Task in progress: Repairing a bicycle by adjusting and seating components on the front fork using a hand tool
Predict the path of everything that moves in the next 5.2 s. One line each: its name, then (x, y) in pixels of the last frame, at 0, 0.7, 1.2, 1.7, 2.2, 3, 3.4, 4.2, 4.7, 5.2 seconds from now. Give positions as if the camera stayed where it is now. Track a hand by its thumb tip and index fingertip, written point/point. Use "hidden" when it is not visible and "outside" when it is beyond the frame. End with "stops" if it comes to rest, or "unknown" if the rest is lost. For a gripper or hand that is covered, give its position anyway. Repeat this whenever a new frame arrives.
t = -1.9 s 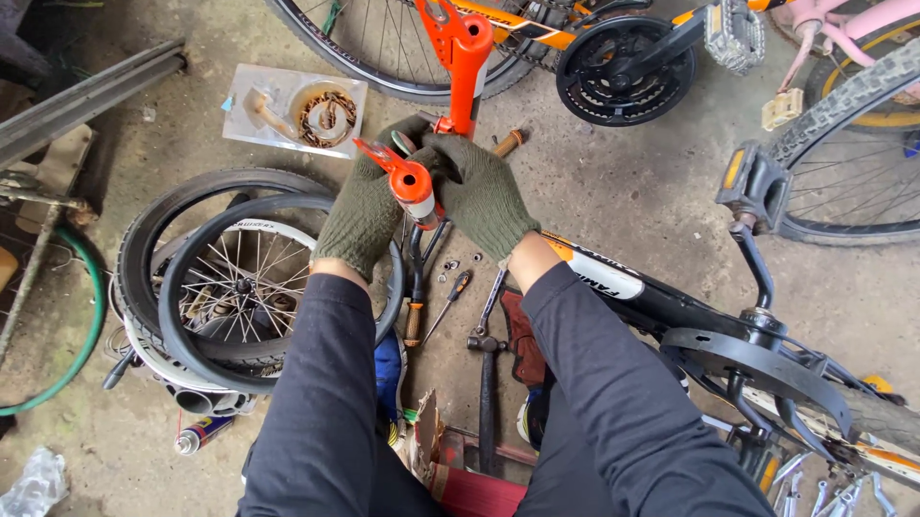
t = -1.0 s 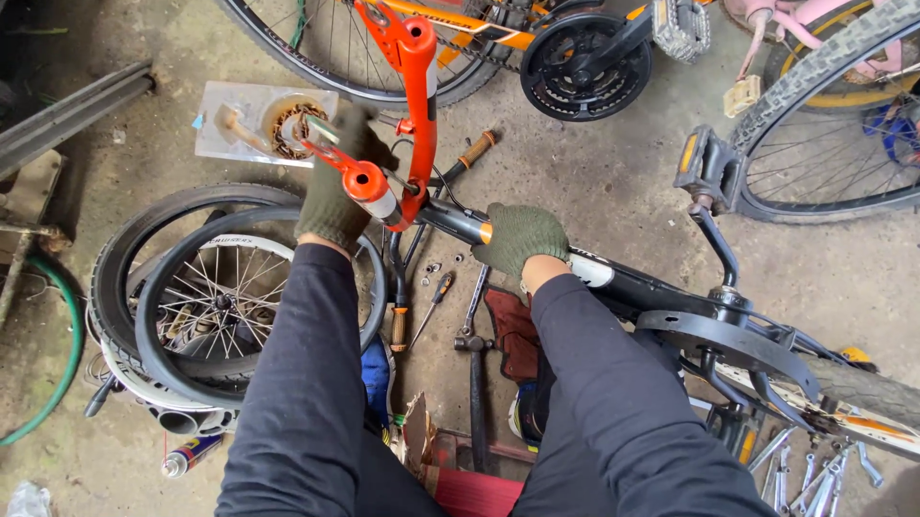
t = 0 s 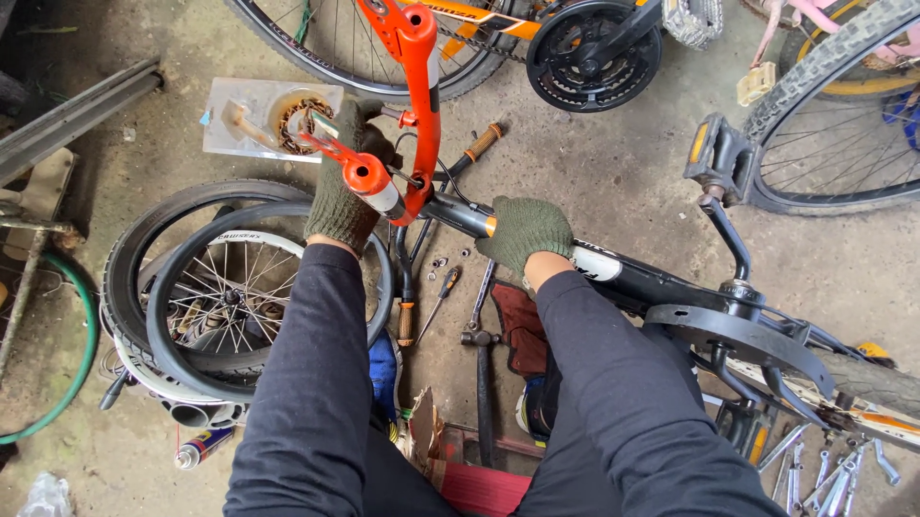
orange bicycle front fork: (425, 155) (425, 155) (425, 155) (425, 155) (425, 155) (425, 155) (425, 155) (425, 155) (425, 155) (412, 131)
small white and green toothbrush-like tool: (332, 132) (336, 133) (335, 128) (347, 134) (352, 139) (353, 139) (351, 146) (333, 132) (308, 169) (356, 224)
left hand: (326, 118)/(374, 107) (362, 136)/(341, 107) (300, 107)/(337, 121) (343, 99)/(364, 151) (379, 141)/(353, 102) (360, 128)/(355, 113) (357, 139)/(352, 119) (306, 121)/(313, 129) (288, 136)/(295, 157) (369, 200)/(368, 199)
right hand: (481, 251)/(504, 205) (475, 247)/(498, 204) (478, 248)/(501, 208) (481, 246)/(502, 209) (479, 246)/(502, 205) (478, 243)/(499, 202) (472, 246)/(495, 205) (463, 243)/(493, 206) (467, 247)/(490, 205) (454, 241)/(488, 199)

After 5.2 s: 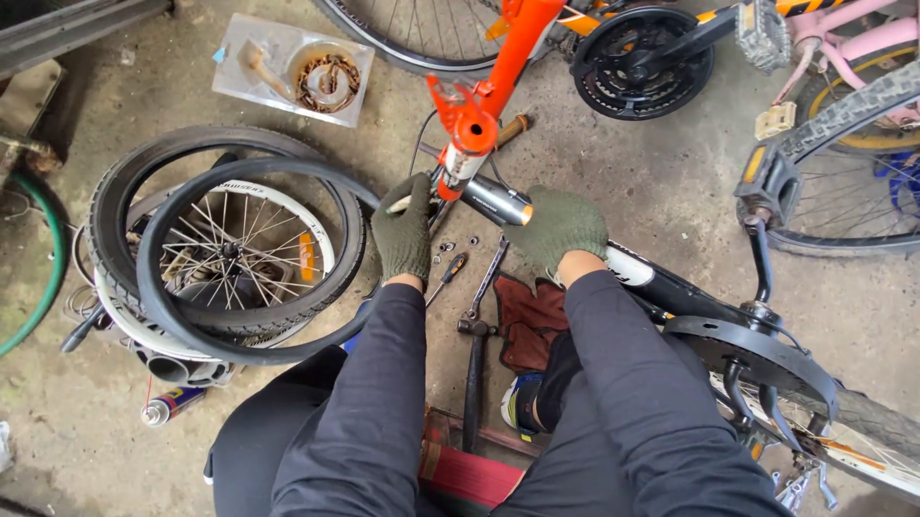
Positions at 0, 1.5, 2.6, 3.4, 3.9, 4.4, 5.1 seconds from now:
orange bicycle front fork: (482, 118) (501, 148) (495, 139) (489, 150) (493, 142) stops
small white and green toothbrush-like tool: (404, 204) (492, 190) (507, 188) (517, 169) (510, 154) (519, 145) (512, 157)
green-handled screwdriver: hidden (427, 399) (427, 399) (427, 399) (427, 399) (414, 375) (435, 370)
left hand: (424, 181)/(418, 180) (447, 217)/(419, 157) (482, 209)/(476, 158) (483, 200)/(467, 142) (420, 231)/(427, 171) (388, 354)/(399, 349) (471, 219)/(436, 153)
right hand: (499, 235)/(533, 198) (509, 201)/(502, 200) (500, 201)/(490, 174) (520, 185)/(512, 164) (503, 161)/(506, 150) (508, 155)/(510, 147) (497, 149)/(504, 162)

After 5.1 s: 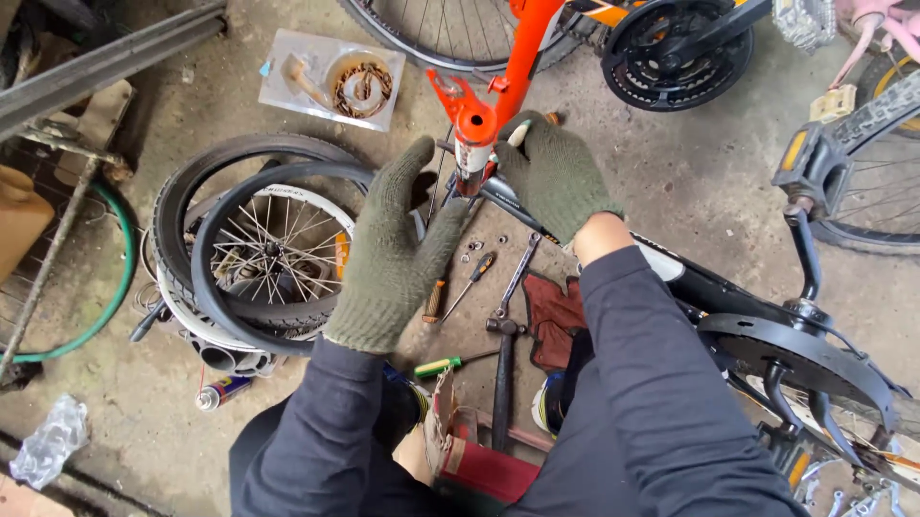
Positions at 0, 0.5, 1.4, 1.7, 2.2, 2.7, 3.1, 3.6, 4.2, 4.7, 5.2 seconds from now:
orange bicycle front fork: (499, 118) (500, 114) (498, 102) (499, 92) (499, 94) (500, 102) stops
small white and green toothbrush-like tool: (516, 136) (528, 130) (512, 138) (513, 135) (519, 129) (529, 134) (536, 134) (517, 141) (526, 136) (556, 112) (499, 141)
left hand: (464, 200)/(427, 132) (493, 166)/(475, 119) (472, 98)/(491, 121) (474, 110)/(488, 135) (486, 91)/(501, 113) (474, 135)/(487, 127) (488, 128)/(505, 140) (474, 131)/(501, 128) (458, 129)/(498, 141) (467, 131)/(485, 150) (452, 151)/(479, 141)
right hand: (500, 129)/(509, 143) (507, 146)/(514, 136) (497, 139)/(500, 150) (491, 138)/(501, 149) (499, 124)/(503, 149) (493, 136)/(500, 142) (513, 129)/(511, 138) (491, 135)/(497, 149) (505, 141)/(502, 149) (531, 123)/(531, 104) (493, 140)/(486, 139)

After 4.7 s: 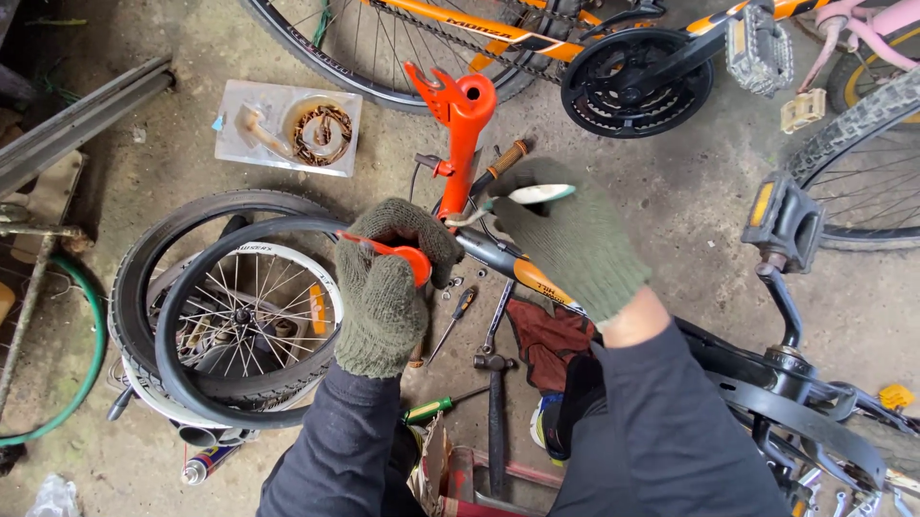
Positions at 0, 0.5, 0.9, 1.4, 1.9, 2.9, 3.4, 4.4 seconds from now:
small white and green toothbrush-like tool: (520, 197) (468, 217) (482, 212) (473, 226) (458, 214) (453, 215) (458, 212) (488, 222)
right hand: (496, 211)/(494, 190) (461, 218)/(454, 215) (476, 205)/(476, 230) (464, 226)/(464, 227) (452, 218)/(451, 216) (432, 232)/(437, 223) (455, 213)/(447, 215) (466, 225)/(461, 223)

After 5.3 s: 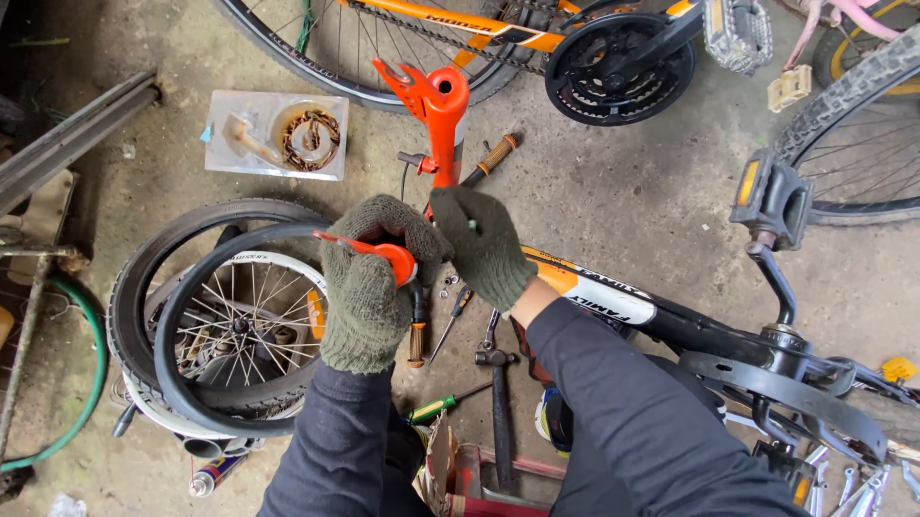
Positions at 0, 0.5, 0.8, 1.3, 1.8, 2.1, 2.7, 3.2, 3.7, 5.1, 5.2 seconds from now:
small white and green toothbrush-like tool: (471, 224) (516, 215) (506, 214) (490, 210) (486, 217) (520, 202) (476, 210) (499, 210) (483, 208) (491, 210) (472, 215)
left hand: (406, 265)/(432, 245) (415, 263)/(429, 227) (414, 262)/(439, 240) (417, 270)/(441, 244) (415, 274)/(439, 247) (410, 249)/(422, 217) (412, 268)/(436, 250) (411, 276)/(438, 252) (416, 268)/(441, 239) (416, 272)/(442, 245) (416, 270)/(442, 247)
right hand: (441, 193)/(447, 215) (471, 183)/(465, 213) (468, 184)/(460, 208) (448, 181)/(450, 182) (450, 183)/(452, 190) (477, 172)/(464, 195) (437, 187)/(435, 189) (442, 180)/(441, 179) (443, 172)/(443, 179) (440, 185)/(443, 186) (431, 194)/(435, 186)

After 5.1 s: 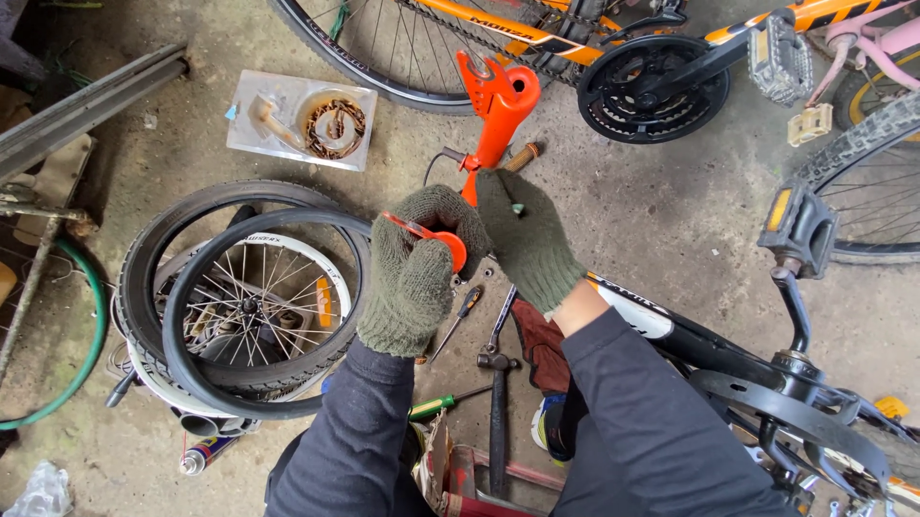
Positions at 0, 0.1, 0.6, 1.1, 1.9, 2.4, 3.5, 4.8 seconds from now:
small white and green toothbrush-like tool: (517, 208) (497, 212) (518, 212) (524, 207) (511, 211) (536, 215) (541, 210) (524, 215)
left hand: (453, 259)/(477, 236) (456, 256)/(478, 238) (456, 258)/(479, 240) (458, 253)/(476, 238) (474, 243)/(484, 228) (458, 257)/(480, 243) (468, 248)/(488, 236) (462, 257)/(482, 241)
right hand: (471, 179)/(471, 181) (461, 188)/(462, 182) (475, 173)/(477, 177) (487, 180)/(482, 190) (485, 178)/(488, 174) (502, 181)/(489, 210) (494, 183)/(502, 171) (479, 181)/(488, 176)

